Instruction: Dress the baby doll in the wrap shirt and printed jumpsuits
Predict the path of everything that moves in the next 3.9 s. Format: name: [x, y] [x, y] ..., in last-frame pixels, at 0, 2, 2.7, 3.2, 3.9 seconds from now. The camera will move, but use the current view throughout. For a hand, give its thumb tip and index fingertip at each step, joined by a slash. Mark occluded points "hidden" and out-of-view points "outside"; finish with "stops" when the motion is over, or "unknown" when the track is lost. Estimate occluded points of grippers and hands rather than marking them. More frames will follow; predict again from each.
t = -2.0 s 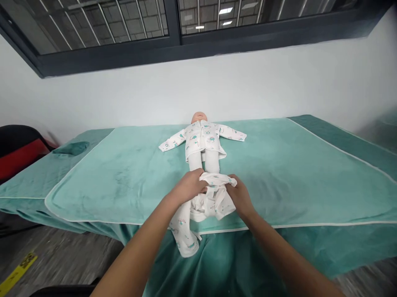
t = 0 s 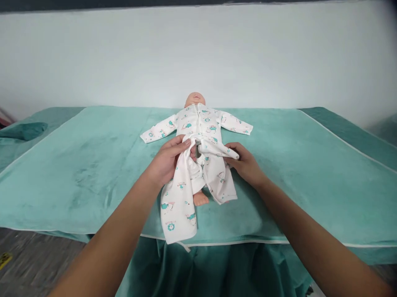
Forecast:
white printed baby pants: [194, 180] [206, 164] [199, 175] [200, 179] [204, 204]
left hand: [196, 142]/[193, 146] [194, 138]/[194, 145] [183, 144]/[191, 149] [184, 151]/[187, 152] [185, 204]/[183, 206]
right hand: [225, 156]/[224, 150] [211, 127]/[193, 134] [196, 158]/[187, 152] [199, 172]/[188, 169] [199, 178]/[204, 180]

